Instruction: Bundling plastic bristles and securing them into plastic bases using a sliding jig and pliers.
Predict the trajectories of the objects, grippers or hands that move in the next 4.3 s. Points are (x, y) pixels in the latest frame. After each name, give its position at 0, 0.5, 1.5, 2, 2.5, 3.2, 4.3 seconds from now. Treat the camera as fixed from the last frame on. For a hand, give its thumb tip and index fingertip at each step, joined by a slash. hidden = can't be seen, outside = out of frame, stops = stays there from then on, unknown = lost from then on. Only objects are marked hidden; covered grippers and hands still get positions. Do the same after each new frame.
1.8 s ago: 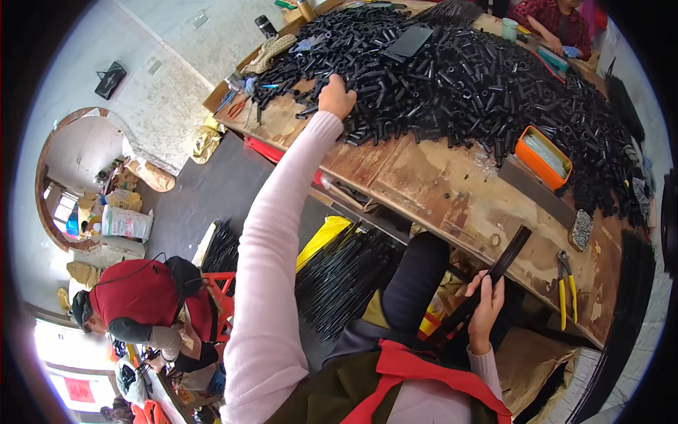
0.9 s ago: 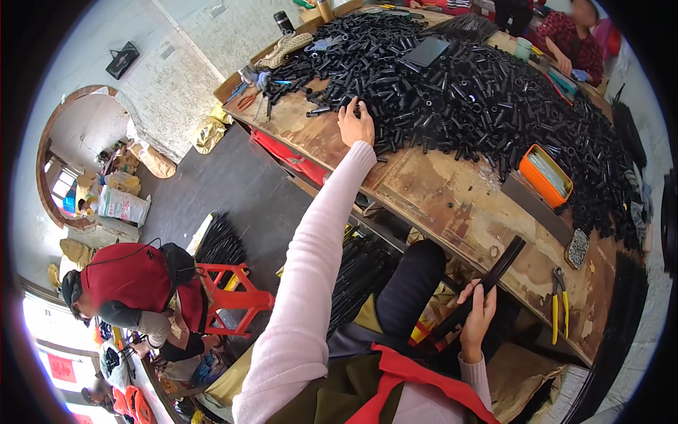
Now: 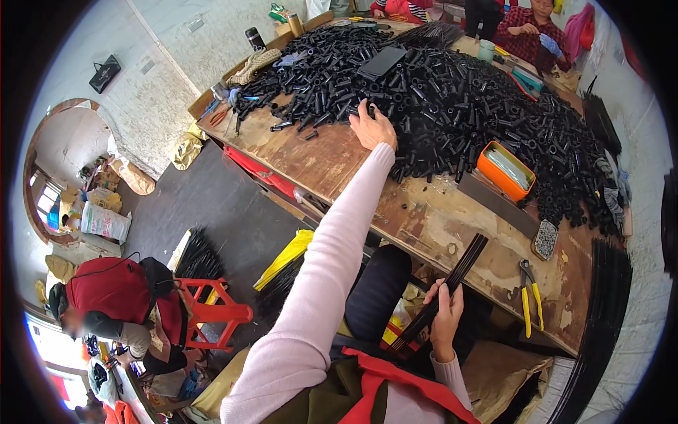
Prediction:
bundle of black rods threaded with wires: (443, 294) (445, 291) (438, 298) (437, 293) (431, 302) (391, 361) (387, 364)
long black plastic sleeve base: hidden hidden (311, 150) hidden hidden (369, 282) (365, 293)
short black plastic base: hidden hidden hidden hidden hidden (390, 268) (394, 291)
left hand: (375, 108)/(364, 103) (387, 100)/(370, 90) (315, 151)/(313, 146) (320, 135)/(308, 132) (492, 270)/(503, 253) (391, 274)/(394, 266) (386, 295)/(396, 294)
right hand: (444, 286)/(438, 284) (445, 284)/(440, 281) (443, 285)/(437, 282) (440, 283)/(435, 280) (442, 302)/(427, 294) (392, 336)/(392, 332) (389, 340)/(390, 335)

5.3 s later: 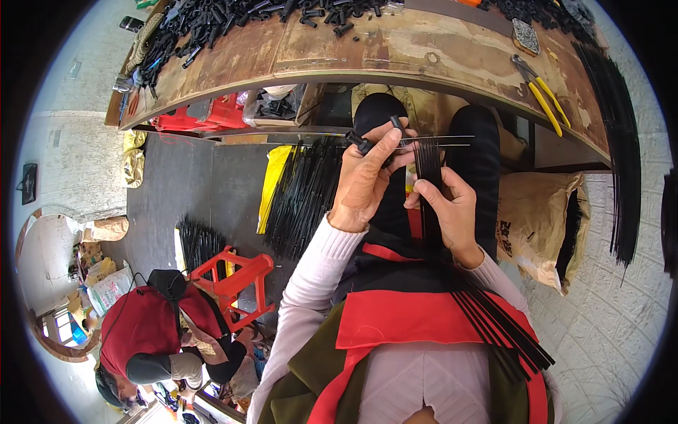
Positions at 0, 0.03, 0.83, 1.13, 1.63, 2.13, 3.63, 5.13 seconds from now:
long black plastic sleeve base: (361, 143) (361, 143) (362, 142) (363, 142) (353, 142) (348, 159) (371, 152) (404, 109)
short black plastic base: (397, 125) (397, 125) (399, 126) (401, 127) (393, 133) (397, 134) (408, 139) hidden
left hand: (394, 134)/(402, 123) (394, 134)/(402, 123) (395, 136)/(397, 129) (395, 139)/(395, 132) (383, 139)/(390, 134) (385, 150)/(392, 137) (399, 152)/(411, 146) (404, 112)/(412, 108)
right hand: (418, 183)/(416, 179) (419, 183)/(416, 179) (418, 183)/(414, 179) (417, 183)/(414, 179) (411, 187)/(411, 181) (410, 183)/(408, 180) (426, 177)/(415, 167) (422, 176)/(410, 157)

